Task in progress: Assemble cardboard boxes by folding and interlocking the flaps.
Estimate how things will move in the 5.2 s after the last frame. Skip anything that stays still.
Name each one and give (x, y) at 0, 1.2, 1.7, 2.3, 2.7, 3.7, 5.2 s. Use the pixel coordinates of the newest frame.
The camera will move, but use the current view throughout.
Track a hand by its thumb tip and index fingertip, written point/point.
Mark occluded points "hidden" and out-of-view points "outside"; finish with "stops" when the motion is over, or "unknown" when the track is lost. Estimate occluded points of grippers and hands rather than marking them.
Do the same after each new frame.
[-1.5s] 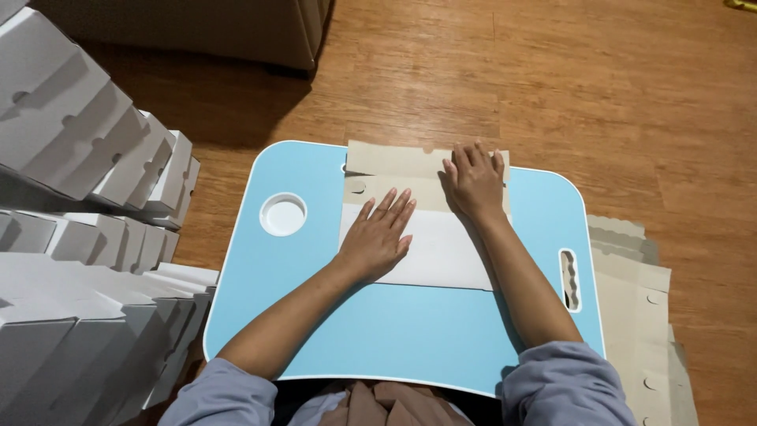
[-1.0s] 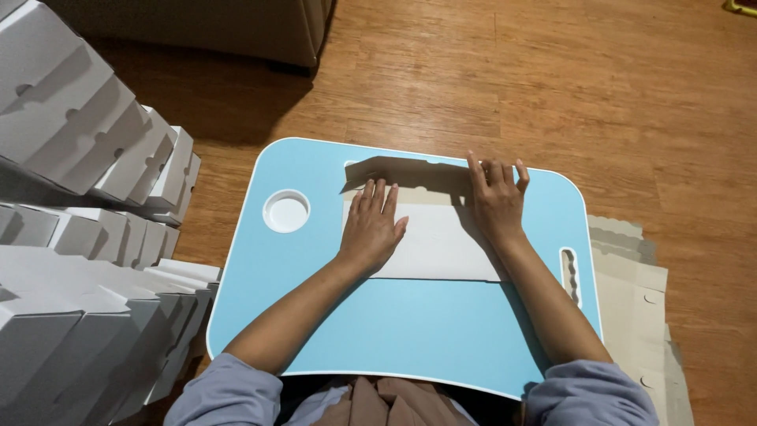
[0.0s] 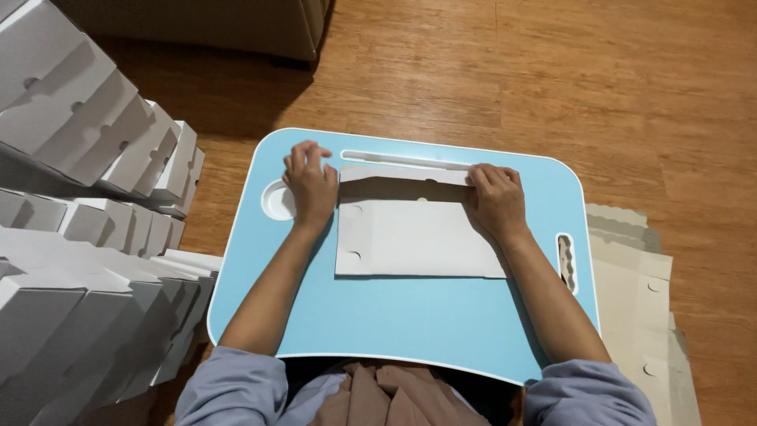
white and tan cardboard box blank: (420, 222) (425, 238) (426, 237) (425, 241) (421, 258) (424, 236) (427, 238)
left hand: (329, 170)/(332, 159) (407, 229)/(407, 195) (383, 224)/(381, 190) (379, 234)/(374, 198) (368, 257)/(362, 220) (379, 253)/(374, 201) (357, 332)/(355, 292)
right hand: (469, 182)/(469, 182) (438, 232)/(462, 197) (456, 234)/(475, 200) (473, 242)/(486, 207) (474, 292)/(484, 250) (467, 272)/(493, 219) (466, 347)/(478, 337)

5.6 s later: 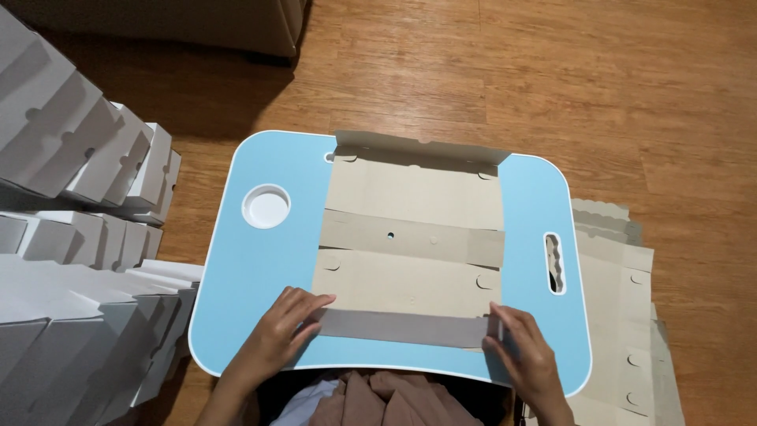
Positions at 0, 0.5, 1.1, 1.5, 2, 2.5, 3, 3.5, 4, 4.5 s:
white and tan cardboard box blank: (413, 240) (418, 240) (428, 246) (429, 246) (424, 240) (416, 236) stops
left hand: (320, 325)/(332, 295) (309, 342)/(339, 342) (328, 334)/(349, 310) (324, 319)/(340, 314) (354, 325)/(356, 305) (362, 346)/(376, 335) (373, 357)/(378, 351) (413, 339)/(417, 335) (418, 365)/(446, 343) (418, 366)/(447, 342)
right hand: (489, 341)/(494, 303) (496, 344)/(491, 361) (465, 365)/(476, 317) (473, 358)/(456, 346) (474, 350)/(454, 340) (466, 351)/(448, 348) (460, 366)/(445, 351) (458, 366)/(445, 348) (481, 340)/(471, 325) (489, 311)/(498, 282)

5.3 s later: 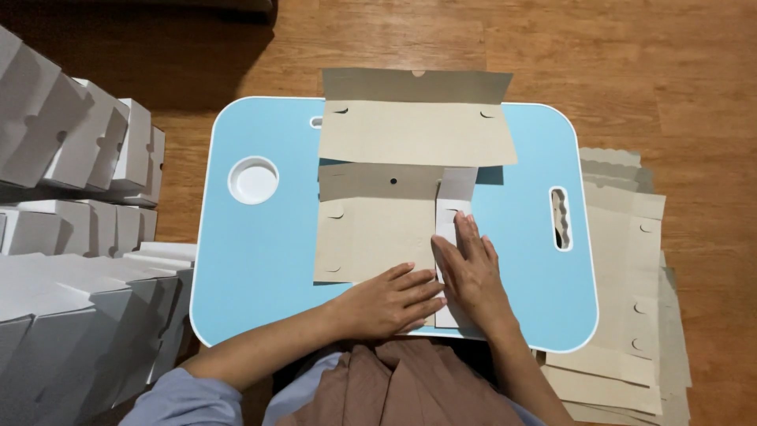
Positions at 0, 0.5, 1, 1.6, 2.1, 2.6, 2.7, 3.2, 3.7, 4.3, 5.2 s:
white and tan cardboard box blank: (405, 195) (402, 194) (398, 200) (411, 203) (414, 200) (416, 221) stops
left hand: (428, 323)/(447, 301) (339, 234)/(342, 201) (333, 229)/(333, 194) (375, 235)/(379, 205) (391, 244)/(381, 195) (391, 260)/(382, 210) (392, 269)/(383, 218) (360, 223)/(357, 182) (360, 156)/(355, 119) (371, 162)/(381, 158) (373, 160)/(380, 159)
right hand: (442, 259)/(434, 240) (444, 262)/(436, 230) (444, 273)/(433, 240) (456, 245)/(439, 225) (417, 231)/(442, 189) (449, 214)/(448, 181) (458, 189)/(454, 156) (432, 149)/(440, 121) (432, 152)/(441, 122) (493, 117)/(503, 97) (453, 150)/(454, 146)

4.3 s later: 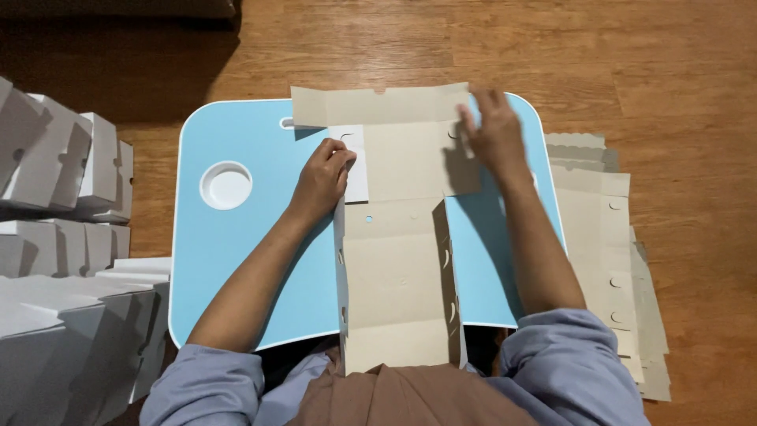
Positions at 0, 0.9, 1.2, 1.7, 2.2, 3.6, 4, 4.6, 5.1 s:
white and tan cardboard box blank: (393, 221) (391, 218) (388, 220) (387, 217) (389, 215) (386, 222) (385, 218) (378, 193) (374, 196)
left hand: (344, 162)/(353, 158) (345, 160)/(352, 158) (326, 160)/(318, 128) (316, 114)/(302, 76) (369, 126)/(358, 97) (344, 300)/(333, 232) (382, 295)/(366, 244) (380, 265)/(363, 216) (377, 323)/(348, 259)
right hand: (459, 111)/(466, 90) (423, 145)/(424, 141) (415, 145)/(420, 139) (412, 142)/(411, 114) (404, 130)/(408, 115) (382, 135)/(398, 100) (424, 109)/(425, 85) (445, 304)/(454, 253) (392, 327)/(404, 271)

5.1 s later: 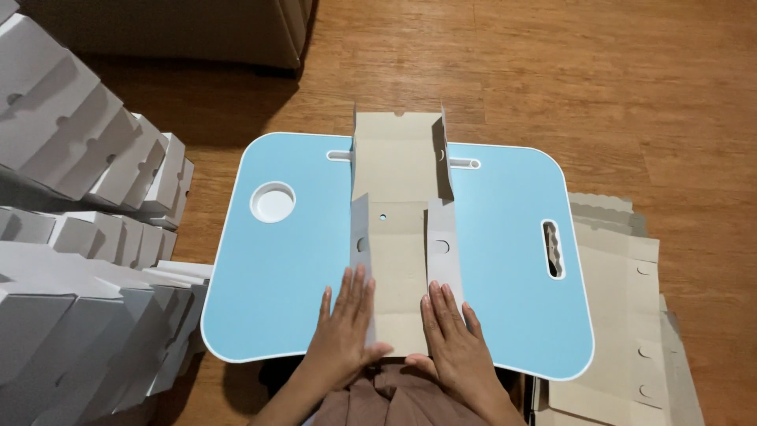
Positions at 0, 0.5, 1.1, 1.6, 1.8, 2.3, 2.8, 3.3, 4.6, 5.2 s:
white and tan cardboard box blank: (402, 225) (402, 227) (401, 234) (401, 239) (402, 237) (399, 249) (400, 247) (400, 254) (387, 256) (381, 250)
left hand: (393, 346)/(373, 279) (398, 367)/(391, 298) (361, 342)/(390, 306) (359, 343)/(391, 306) (362, 354)/(390, 309) (368, 374)/(371, 352) (369, 365)/(371, 355) (357, 336)/(352, 342) (426, 384)/(421, 352) (418, 353)/(424, 339)
right hand: (406, 356)/(424, 298) (400, 361)/(422, 301) (429, 339)/(413, 313) (435, 342)/(413, 311) (432, 347)/(414, 313) (443, 374)/(446, 344) (444, 367)/(438, 352) (442, 342)/(439, 329) (431, 331)/(440, 344) (435, 336)/(435, 325)

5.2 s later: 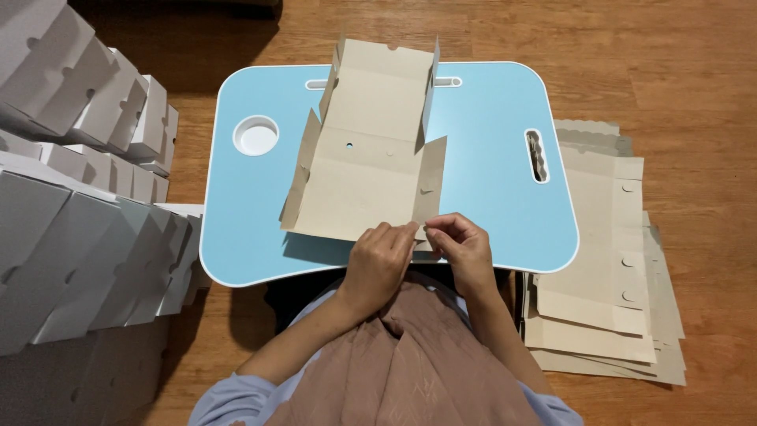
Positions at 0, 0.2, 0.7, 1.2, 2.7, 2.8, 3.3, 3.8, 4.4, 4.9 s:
left hand: (411, 241)/(416, 227) (412, 240)/(416, 223) (410, 242)/(408, 218) (412, 244)/(414, 227) (422, 239)/(423, 228) (420, 237)/(423, 227) (421, 238)/(437, 225) (381, 218)/(404, 197) (330, 210)/(316, 206) (346, 227)/(338, 211)
right hand: (427, 232)/(426, 222) (425, 231)/(425, 217) (419, 230)/(426, 208) (422, 231)/(429, 208) (434, 219)/(436, 225) (433, 218)/(435, 225) (432, 221)/(428, 224) (440, 226)/(437, 208) (386, 235)/(383, 216) (349, 245)/(343, 220)

